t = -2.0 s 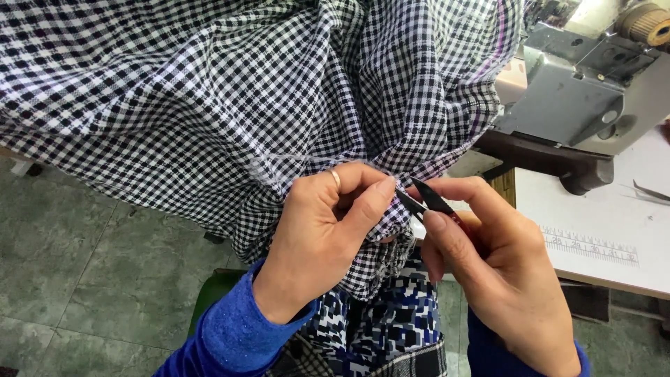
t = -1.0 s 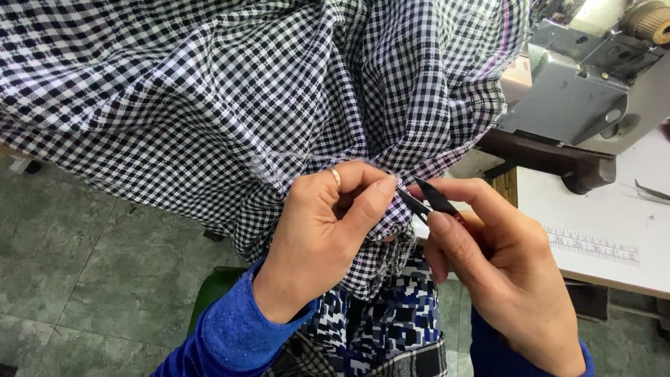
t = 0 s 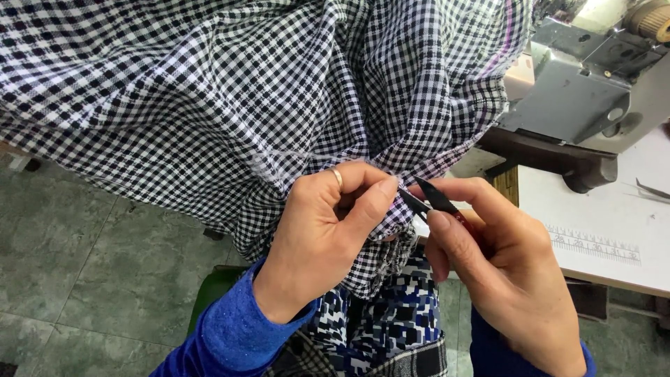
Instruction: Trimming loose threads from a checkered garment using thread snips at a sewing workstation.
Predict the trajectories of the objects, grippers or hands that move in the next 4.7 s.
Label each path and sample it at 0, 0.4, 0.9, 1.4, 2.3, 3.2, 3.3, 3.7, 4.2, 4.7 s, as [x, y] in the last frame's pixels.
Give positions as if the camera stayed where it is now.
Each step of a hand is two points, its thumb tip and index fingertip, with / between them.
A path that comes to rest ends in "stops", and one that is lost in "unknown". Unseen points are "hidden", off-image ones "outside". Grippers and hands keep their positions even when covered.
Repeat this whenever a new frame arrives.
black-and-white checkered garment: [287, 105] [287, 105] [287, 105] [284, 105] [283, 103] [281, 101] [280, 100] [275, 98] [274, 101] [269, 96]
black and red thread snips: [435, 206] [436, 205] [433, 204] [465, 204] [456, 173] [515, 154] [483, 173] [540, 151] [478, 190] [495, 184]
left hand: [394, 185]/[406, 201] [393, 186]/[406, 201] [392, 187]/[402, 205] [392, 186]/[391, 217] [394, 190]/[373, 227] [393, 195]/[387, 218] [394, 195]/[389, 218] [375, 191]/[379, 215] [390, 199]/[418, 158] [257, 109]/[280, 120]
right hand: [438, 221]/[425, 195] [437, 222]/[426, 197] [432, 216]/[429, 196] [416, 206]/[429, 202] [428, 184]/[438, 198] [470, 171]/[475, 170] [431, 189]/[436, 191] [483, 166]/[496, 160] [432, 194]/[443, 206] [448, 185]/[456, 195]

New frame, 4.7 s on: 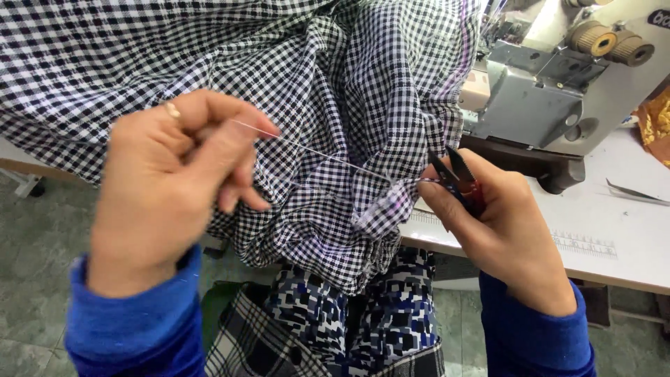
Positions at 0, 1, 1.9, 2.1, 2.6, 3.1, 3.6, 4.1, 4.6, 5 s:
black and red thread snips: [461, 184] [454, 183] [451, 189] [470, 185] [464, 190] [469, 204] [443, 201] [456, 200] [434, 210] [426, 211]
left hand: [254, 126]/[273, 134] [365, 147]/[362, 164] [392, 173]/[384, 184] [373, 156]/[375, 168] [312, 118]/[301, 87] [386, 202]/[384, 196] [391, 204]/[395, 196] [377, 187]/[393, 194] [378, 189]/[384, 195] [377, 188]/[383, 196]
right hand: [422, 187]/[429, 196] [418, 187]/[439, 203] [414, 194]/[437, 210] [431, 191]/[438, 196] [425, 191]/[437, 205] [427, 207]/[430, 207] [457, 205]/[417, 200] [420, 202]/[430, 214] [434, 224]/[422, 204] [428, 226]/[414, 206]

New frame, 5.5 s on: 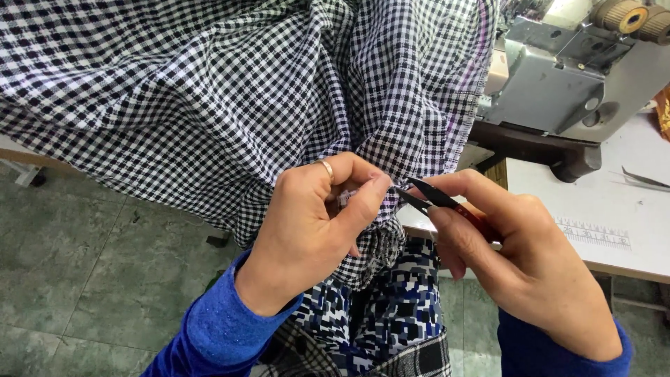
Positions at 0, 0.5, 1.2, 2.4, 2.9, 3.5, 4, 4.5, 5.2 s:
black-and-white checkered garment: [271, 105] [274, 107] [275, 108] [275, 109] [273, 109] [262, 108] [254, 107] [255, 105] [264, 98]
black and red thread snips: [442, 205] [441, 208] [442, 209] [440, 206] [474, 201] [478, 192] [440, 191] [451, 193] [523, 156]
left hand: [384, 181]/[386, 197] [388, 186]/[387, 199] [386, 186]/[387, 202] [391, 192]/[393, 206] [392, 193]/[394, 205] [390, 197]/[387, 208] [386, 193]/[387, 204] [323, 139]/[333, 152] [427, 226]/[416, 210]
right hand: [438, 216]/[414, 196] [435, 220]/[414, 205] [437, 222]/[415, 205] [441, 218]/[421, 211] [434, 211]/[448, 176] [434, 184]/[456, 203] [400, 208]/[414, 218] [416, 206]/[433, 220] [484, 173]/[494, 176]

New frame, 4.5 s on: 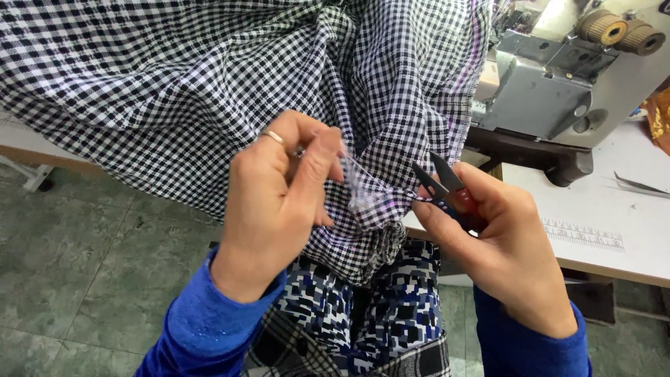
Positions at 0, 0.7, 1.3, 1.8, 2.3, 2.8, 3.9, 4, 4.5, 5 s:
black-and-white checkered garment: [268, 109] [275, 103] [292, 110] [288, 129] [270, 112] [273, 82] [284, 74] [283, 72] [296, 81] [299, 90]
black and red thread snips: [448, 192] [514, 158] [544, 146] [548, 158] [545, 151] [528, 169] [544, 170] [537, 181] [543, 209] [538, 204]
left hand: [330, 138]/[339, 152] [425, 220]/[414, 205] [392, 201]/[396, 201] [422, 225]/[395, 232] [414, 253]/[385, 226] [374, 234]/[383, 225] [431, 221]/[415, 228] [429, 231]/[410, 233] [464, 278]/[453, 266] [463, 269]/[452, 267]
right hand: [415, 203]/[431, 217] [478, 173]/[488, 176] [513, 160]/[514, 155] [515, 170]/[518, 172] [515, 164]/[512, 162] [498, 186]/[482, 162] [537, 178]/[499, 188] [519, 184]/[492, 191] [497, 200]/[481, 229] [488, 199]/[478, 209]

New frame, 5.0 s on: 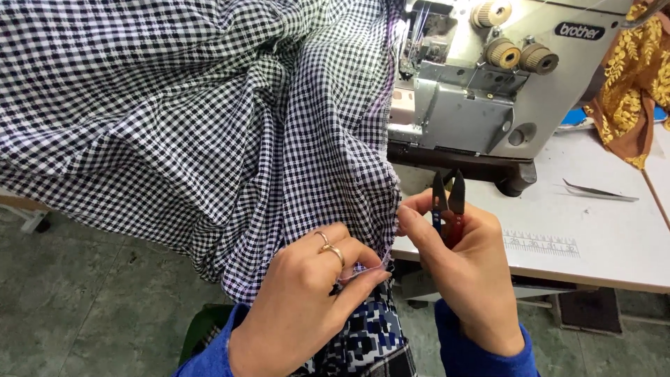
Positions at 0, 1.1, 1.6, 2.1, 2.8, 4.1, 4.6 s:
black-and-white checkered garment: [220, 124] [230, 125] [232, 130] [233, 134] [239, 135] [211, 121] [270, 111]
black and red thread snips: [448, 209] [456, 201] [458, 200] [454, 206] [448, 254] [492, 212] [521, 182]
left hand: [383, 274]/[372, 273] [358, 190]/[372, 172] [283, 278]/[299, 284] [117, 209]/[119, 197] [372, 244]/[361, 247] [335, 207]/[351, 216] [331, 215]/[345, 211]
right hand: [404, 208]/[400, 219] [417, 204]/[415, 215] [419, 206]/[416, 214] [415, 210]/[412, 218] [436, 270]/[435, 217] [417, 214]/[418, 222] [506, 177]/[510, 180]

